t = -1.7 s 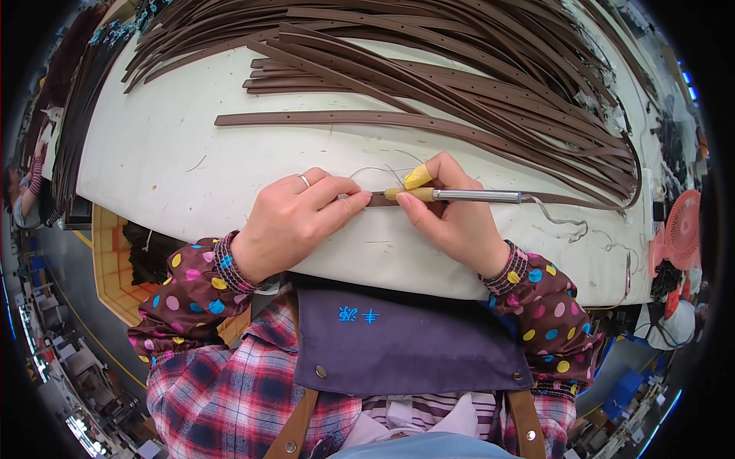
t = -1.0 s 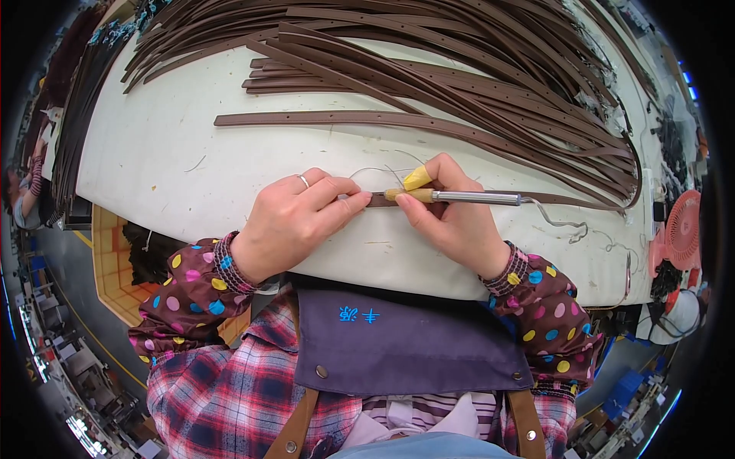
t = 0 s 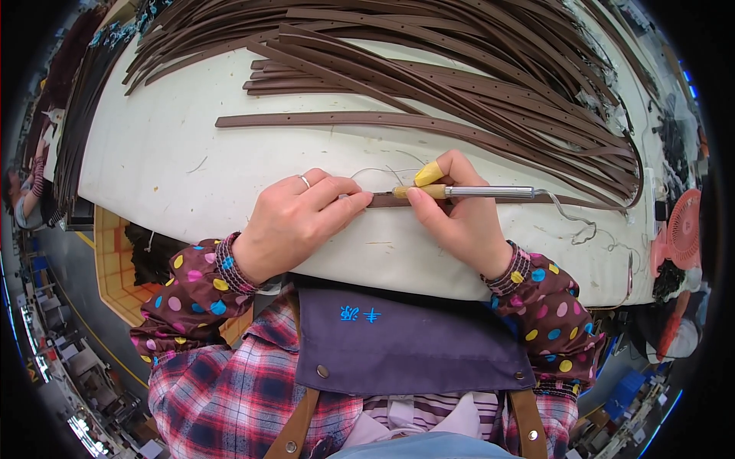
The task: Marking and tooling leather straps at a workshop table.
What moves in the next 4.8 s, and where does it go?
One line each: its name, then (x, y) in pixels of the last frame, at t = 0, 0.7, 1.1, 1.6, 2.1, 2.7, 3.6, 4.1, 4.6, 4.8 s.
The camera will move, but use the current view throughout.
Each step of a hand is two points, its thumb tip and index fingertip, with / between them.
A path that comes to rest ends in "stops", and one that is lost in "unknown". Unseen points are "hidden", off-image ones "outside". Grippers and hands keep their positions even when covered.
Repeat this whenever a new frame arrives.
corded metal heating pen with tan grip: (462, 192) (472, 201) (469, 222) (467, 214) (467, 213) (539, 214) (622, 249) (605, 157) (587, 172) (589, 178)
brown leather strap: (540, 199) (536, 198) (539, 201) (538, 201) (535, 202) (517, 187) (534, 171) stops
left hand: (342, 208)/(365, 193) (368, 207)/(365, 189) (373, 175)/(370, 190) (383, 167)/(386, 182) (372, 166)/(391, 176) (292, 135)/(308, 120) (597, 220)/(593, 229) (579, 126)/(579, 129) (567, 152)/(567, 152) (570, 157)/(570, 157)
right hand: (405, 195)/(423, 184) (420, 192)/(432, 177) (447, 198)/(435, 180) (442, 190)/(434, 172) (442, 189)/(436, 172) (510, 185)/(513, 173) (599, 250)/(604, 183) (665, 219)/(660, 201) (644, 177)/(649, 171) (646, 179)/(652, 173)

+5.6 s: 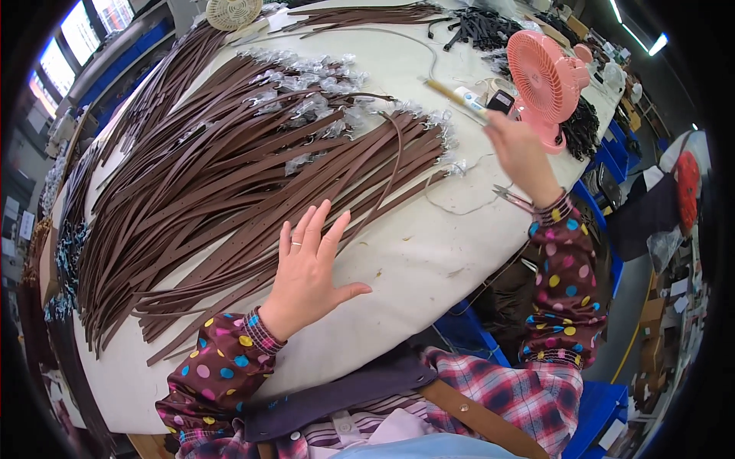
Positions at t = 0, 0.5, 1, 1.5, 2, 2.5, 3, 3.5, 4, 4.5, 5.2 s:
corded metal heating pen with tan grip: (465, 107) (501, 145) (492, 148) (492, 148) hidden hidden hidden hidden hidden hidden hidden
bundle of brown leather straps: (316, 201) (319, 203) (321, 220) (330, 255) (280, 275) (234, 298) (167, 334) stops
left hand: (358, 283)/(344, 211) (296, 258)/(271, 198) (298, 257)/(283, 220) (280, 277)/(291, 260) (243, 341)/(243, 321) (200, 365)/(192, 360) (173, 348)/(173, 342) (158, 343)/(165, 337) (170, 356)/(166, 347) (175, 356)/(165, 342) (192, 386)/(181, 380)
right hand: (487, 132)/(488, 122) (496, 146)/(497, 122) (429, 166)/(400, 138) (417, 186)/(384, 161) (434, 194)/(410, 165) (322, 276)/(292, 262) (200, 333)/(199, 321) (198, 315)/(203, 309) (202, 317)/(196, 312) (201, 316)/(192, 311) (206, 302)/(187, 295)

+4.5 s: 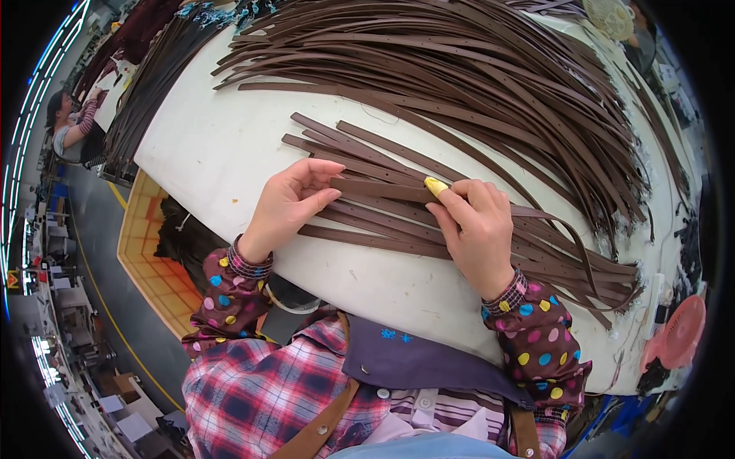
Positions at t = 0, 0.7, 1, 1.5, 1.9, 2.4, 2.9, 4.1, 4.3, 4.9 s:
brown leather strap with punched holes: (442, 252) (442, 252) (441, 246) (444, 254) (451, 258) (454, 280) stops
left hand: (335, 192)/(340, 168) (308, 233)/(304, 217) (308, 226)/(304, 215) (298, 236)/(300, 228) (283, 204)/(282, 185) (282, 203)/(283, 195) (300, 155)/(307, 142) (309, 165)/(310, 155) (316, 144)/(321, 119) (313, 179)/(330, 156)
right hand: (436, 205)/(440, 193) (463, 204)/(465, 180) (435, 249)/(428, 235) (431, 264)/(426, 260) (432, 267)/(431, 264) (447, 252)/(438, 236) (475, 224)/(473, 204) (489, 203)/(496, 187) (487, 210)/(491, 199) (480, 230)/(483, 228)

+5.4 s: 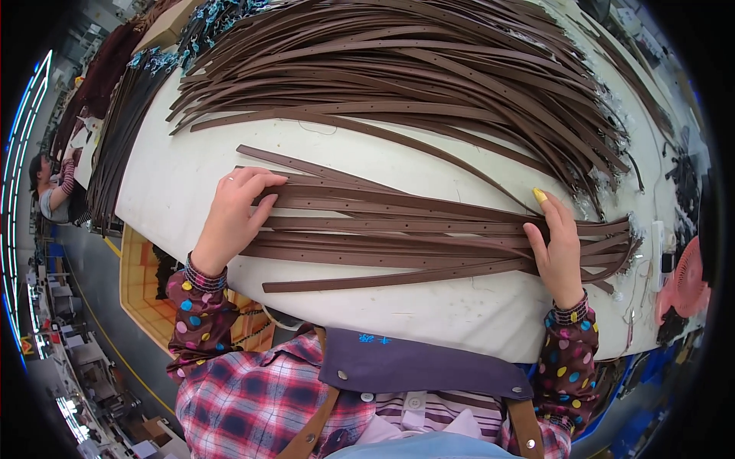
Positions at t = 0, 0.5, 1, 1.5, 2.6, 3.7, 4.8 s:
bundle of brown leather straps: (436, 229) (436, 229) (436, 229) (436, 229) (439, 217) (440, 165) (539, 207)
brown leather strap with punched holes: (465, 169) (442, 162) (434, 182) (432, 181) (442, 178) hidden hidden
left hand: (267, 193)/(278, 177) (279, 123)/(276, 105) (247, 139)/(238, 141) (239, 149)/(231, 151) (363, 235)/(379, 183) (217, 203)/(211, 180) (503, 197)/(531, 174)
right hand: (526, 223)/(536, 197) (496, 197)/(497, 181) (495, 197)/(500, 182) (492, 198)/(503, 186) (532, 259)/(539, 218) (551, 227)/(542, 192) (551, 225)/(568, 200)

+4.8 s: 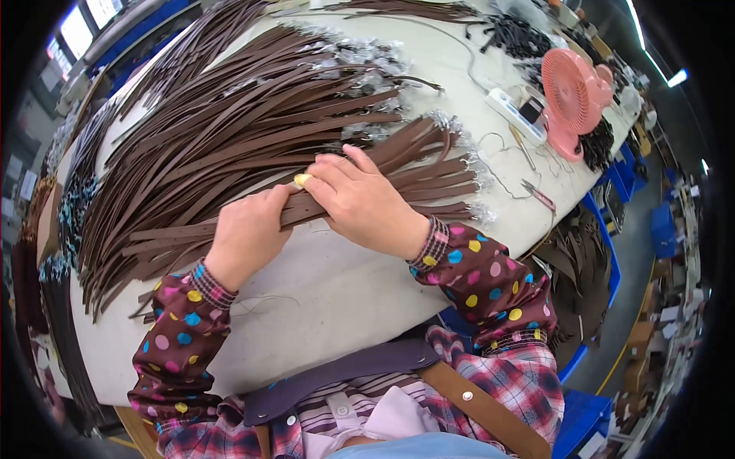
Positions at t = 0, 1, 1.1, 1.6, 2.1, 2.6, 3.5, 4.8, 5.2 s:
bundle of brown leather straps: (327, 197) (329, 249) (328, 244) (279, 220) (190, 3) (203, 64) (200, 80) stops
bunch of brown straps with wrapped clasps: hidden hidden hidden hidden hidden hidden (229, 198) (262, 175) (256, 222)
left hand: (285, 219)/(288, 186) (282, 296)/(288, 264) (276, 296)/(282, 261) (144, 344)/(127, 319) (70, 147)/(63, 126) (119, 98)/(121, 93) (99, 150)/(92, 125) (278, 178)/(278, 128) (257, 238)/(260, 207)
right hand: (329, 207)/(313, 182) (448, 124)/(403, 106) (448, 119)/(408, 108) (468, 71)/(452, 55) outside (368, 99)/(356, 90) (375, 223)/(365, 208) (382, 147)/(389, 141) (390, 138)/(394, 146)

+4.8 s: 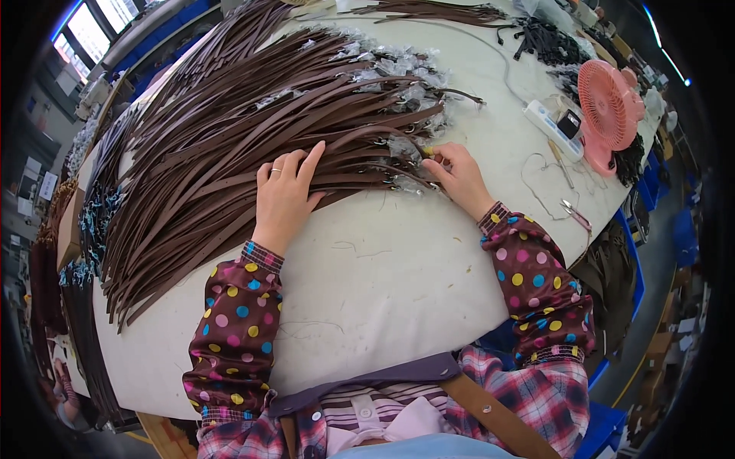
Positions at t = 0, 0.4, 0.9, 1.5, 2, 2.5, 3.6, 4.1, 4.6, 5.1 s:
bunch of brown straps with wrapped clasps: (301, 189) (296, 235) (286, 234) (314, 261) stops
brown leather strap with metal clasp: hidden (332, 162) (332, 162) (332, 162) (332, 162) (332, 162) (318, 166) (324, 165) (332, 145) (327, 148)
left hand: (318, 193)/(319, 144) (296, 254)/(300, 224) (283, 229)/(283, 215) (283, 245)/(278, 239) (325, 221)/(317, 215) (322, 199)/(308, 169) (321, 169)/(322, 176) (332, 167)/(331, 169) (312, 169)/(322, 163) (278, 145)/(283, 108)
right hand: (424, 163)/(431, 156) (433, 154)/(436, 162) (446, 161)/(445, 158) (436, 228)/(434, 181) (423, 209)/(427, 188) (423, 161)/(434, 152) (369, 198)/(365, 191) (358, 231)/(351, 195) (367, 156)/(371, 142) (378, 155)/(379, 143)

